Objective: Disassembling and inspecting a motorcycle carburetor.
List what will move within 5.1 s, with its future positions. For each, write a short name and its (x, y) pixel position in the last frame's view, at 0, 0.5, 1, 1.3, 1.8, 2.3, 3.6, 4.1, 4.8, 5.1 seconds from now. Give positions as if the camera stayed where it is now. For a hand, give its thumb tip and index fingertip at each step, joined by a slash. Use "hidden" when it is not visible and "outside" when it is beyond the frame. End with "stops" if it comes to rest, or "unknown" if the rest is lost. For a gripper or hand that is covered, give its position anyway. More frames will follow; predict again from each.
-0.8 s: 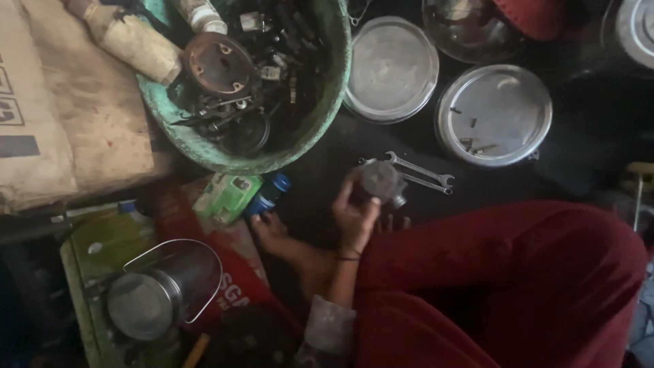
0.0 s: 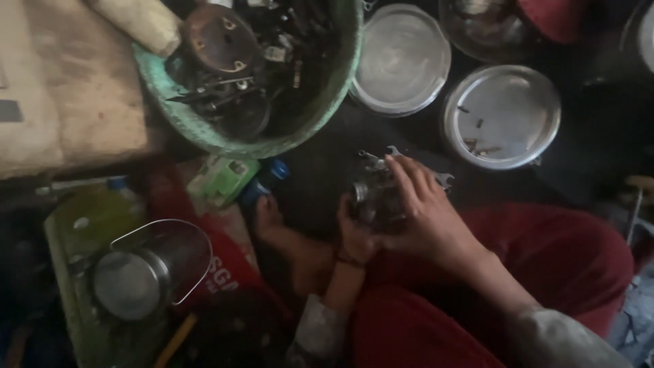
metal carburetor body: (378, 200) (385, 197) (355, 194) (368, 185) (366, 186) (363, 182) (350, 185) (352, 181) (356, 186) (356, 185)
thin brass jet tube: (490, 150) (490, 150) (490, 150) (490, 150) hidden hidden hidden (497, 106) hidden hidden
left hand: (344, 195)/(382, 184) (360, 199)/(377, 195) (376, 217)/(338, 168) (375, 206)/(347, 163) (371, 203)/(348, 166) (367, 203)/(344, 163) (364, 201)/(352, 173) (358, 202)/(345, 170) stops
right hand: (378, 242)/(392, 158) (393, 214)/(400, 153) (367, 208)/(359, 158) (394, 200)/(377, 155) (456, 162)/(455, 139) (450, 155)/(453, 140) (362, 189)/(347, 175) (507, 108)/(508, 105) (452, 150)/(438, 138) (455, 155)/(435, 144)

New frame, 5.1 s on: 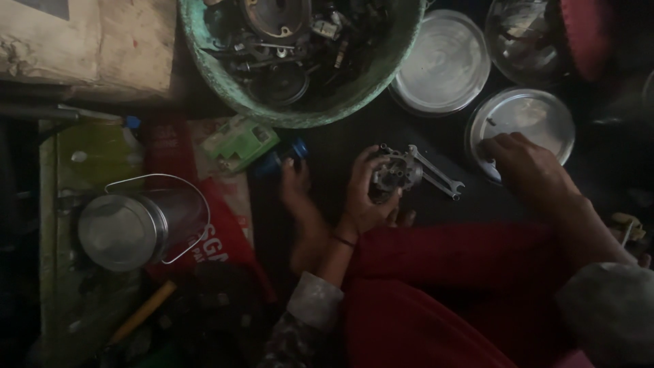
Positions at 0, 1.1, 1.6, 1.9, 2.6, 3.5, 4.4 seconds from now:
left hand: (396, 190)/(387, 159) (393, 190)/(388, 166) (393, 190)/(389, 164) (395, 191)/(387, 161) (399, 197)/(386, 158) (392, 178)/(391, 165) (404, 179)/(399, 172)
right hand: (500, 164)/(482, 150) (399, 181)/(397, 173) (401, 189)/(392, 177) (398, 191)/(388, 166) (404, 211)/(387, 164) (422, 185)/(424, 160) (493, 176)/(495, 166)

